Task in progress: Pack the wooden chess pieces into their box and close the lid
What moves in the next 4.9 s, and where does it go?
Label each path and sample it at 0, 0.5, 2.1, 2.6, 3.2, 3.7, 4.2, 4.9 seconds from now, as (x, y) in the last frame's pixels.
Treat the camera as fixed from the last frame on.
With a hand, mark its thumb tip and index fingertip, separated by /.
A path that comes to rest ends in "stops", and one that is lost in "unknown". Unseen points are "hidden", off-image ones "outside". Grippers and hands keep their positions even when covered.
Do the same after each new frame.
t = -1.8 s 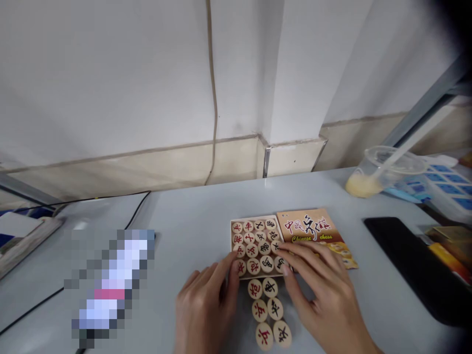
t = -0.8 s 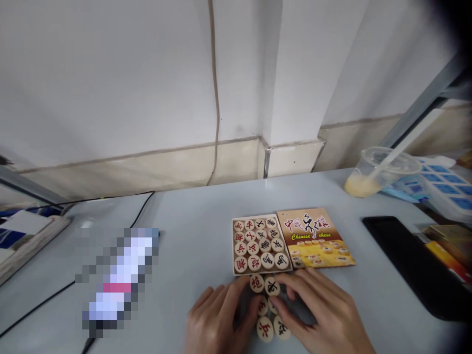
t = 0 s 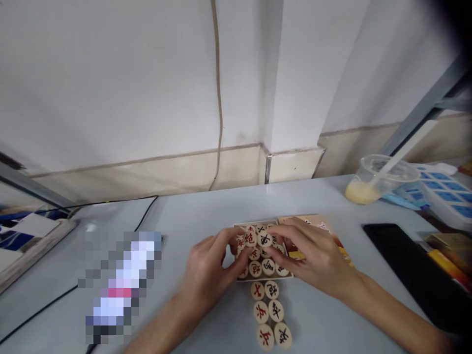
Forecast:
round wooden piece, red character: (265, 337) (265, 337) (265, 337) (263, 314) (259, 287) (240, 235) (241, 240) (240, 241)
round wooden piece, black character: (282, 335) (282, 335) (282, 335) (280, 310) (276, 280) (274, 231) (275, 238) (275, 238)
left hand: (245, 248)/(244, 236) (239, 238)/(242, 229) (236, 260)/(243, 260) unknown
right hand: (273, 247)/(270, 236) (276, 239)/(267, 226) (286, 271)/(276, 272) unknown

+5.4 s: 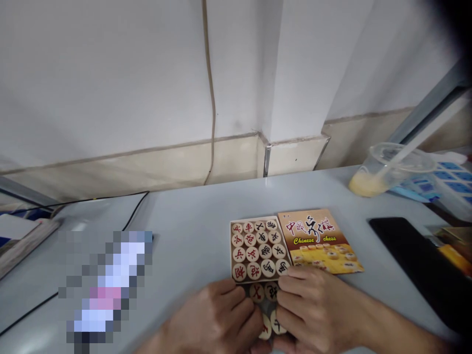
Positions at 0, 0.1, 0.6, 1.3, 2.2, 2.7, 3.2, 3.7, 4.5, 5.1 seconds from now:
round wooden piece, red character: (264, 327) (264, 328) (254, 265) (247, 228) stops
round wooden piece, black character: (277, 322) (278, 320) (269, 260) (265, 228) (259, 226) stops
round wooden piece, red character: (257, 292) (257, 292) (257, 292) (257, 292) (257, 292) (257, 292) (255, 311) (248, 244) (236, 228) (236, 229)
round wooden piece, black character: (271, 291) (271, 291) (271, 291) (271, 291) (271, 291) (271, 291) (272, 318) (266, 242) (273, 224) (273, 224)
left hand: (268, 333)/(247, 333) (268, 334)/(249, 331) (251, 277)/(253, 258) (246, 232)/(248, 221) (233, 230)/(239, 230) unknown
right hand: (273, 333)/(291, 324) (275, 328)/(292, 321) (276, 269)/(272, 255) (269, 229)/(264, 222) (276, 224)/(265, 223) (293, 309)/(279, 291) (284, 319)/(276, 311) (275, 250)/(271, 237) (278, 224)/(273, 213) (287, 218)/(279, 210)

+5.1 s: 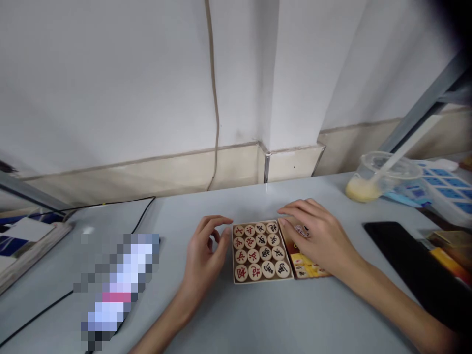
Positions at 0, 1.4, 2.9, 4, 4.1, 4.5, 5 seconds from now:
Chinese chess box lid: (307, 252) (286, 249) (258, 252) (261, 250) stops
left hand: (228, 227)/(234, 224) (228, 286)/(233, 271) (237, 293)/(241, 260) (227, 285)/(231, 260) stops
right hand: (285, 221)/(278, 214) (274, 281)/(288, 241) (279, 288)/(273, 254) (289, 288)/(289, 247) (289, 288)/(289, 247) (289, 288)/(289, 248) (285, 287)/(291, 245)

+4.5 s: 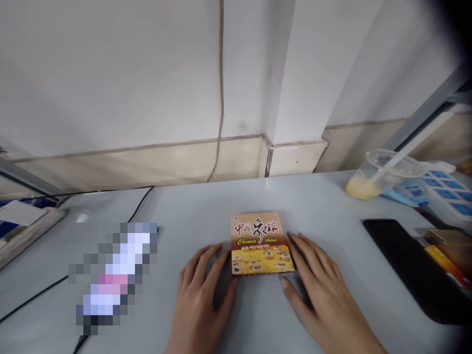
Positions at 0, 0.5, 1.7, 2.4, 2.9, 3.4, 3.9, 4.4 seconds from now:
Chinese chess box lid: (261, 242) (261, 242) (277, 241) (318, 240) (315, 240) (315, 236) stops
left hand: (227, 274)/(232, 250) (229, 276)/(231, 250) (243, 309)/(252, 267) (235, 281)/(236, 249) (233, 281)/(238, 255) (233, 271)/(233, 257) (237, 269)/(239, 258) (240, 267)/(239, 258)
right hand: (287, 279)/(288, 241) (283, 278)/(291, 238) (312, 272)/(310, 247) (331, 254)/(336, 225) (314, 261)/(313, 239) (290, 271)/(291, 258) stops

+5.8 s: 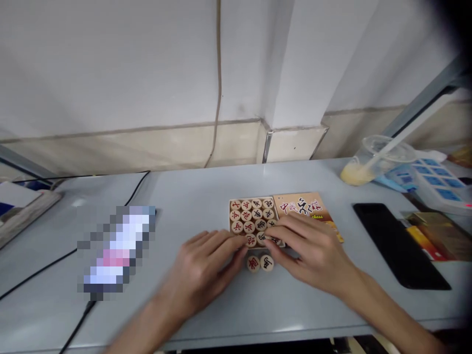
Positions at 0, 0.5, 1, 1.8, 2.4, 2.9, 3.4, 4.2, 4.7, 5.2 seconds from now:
round wooden piece, red character: (250, 240) (248, 239) (249, 240) (235, 269) (235, 258) stops
round wooden piece, black character: (263, 238) (261, 238) (262, 238) (283, 266) (276, 258) stops
round wooden piece, red character: (237, 227) (237, 227) (237, 227) (237, 227) (237, 227) (237, 227) (237, 227) (237, 228) (237, 230) (235, 241)
round wooden piece, black character: (272, 225) (272, 225) (272, 225) (272, 225) (272, 225) (272, 225) (272, 225) (272, 232) stops
left hand: (239, 250)/(250, 242) (242, 244)/(241, 242) (248, 246)/(246, 235) (237, 283)/(238, 268) (238, 283)/(248, 277) (229, 247)/(238, 238) (228, 244)/(234, 233) (232, 244)/(239, 232) (229, 242)/(236, 236) (235, 243)/(238, 233)
right hand: (272, 242)/(268, 242) (266, 246)/(276, 247) (265, 242)/(274, 242) (295, 279)/(285, 263) (284, 276)/(274, 265) (281, 243)/(274, 236) (278, 239)/(273, 233) (275, 237)/(272, 225) (276, 239)/(277, 227) (274, 239)/(275, 230)

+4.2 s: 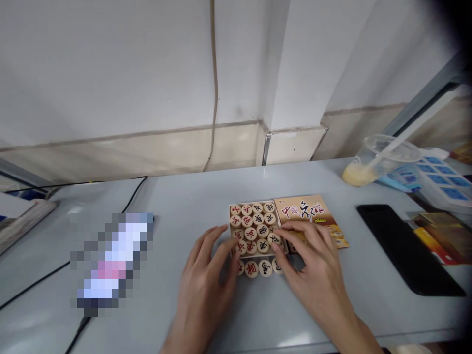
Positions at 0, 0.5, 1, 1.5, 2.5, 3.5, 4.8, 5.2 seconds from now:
round wooden piece, red character: (237, 235) (238, 236) (236, 248) (218, 272) (225, 271) (221, 267) stops
round wooden piece, black character: (274, 238) (276, 239) (274, 241) (296, 269) (292, 265) (288, 261) stops
left hand: (233, 252)/(240, 239) (229, 251)/(236, 245) (235, 252)/(238, 241) (218, 282)/(218, 260) (237, 271)/(227, 242) unknown
right hand: (278, 244)/(274, 231) (278, 246)/(279, 234) (277, 247)/(277, 237) (299, 281)/(298, 262) (284, 273)/(296, 280) unknown

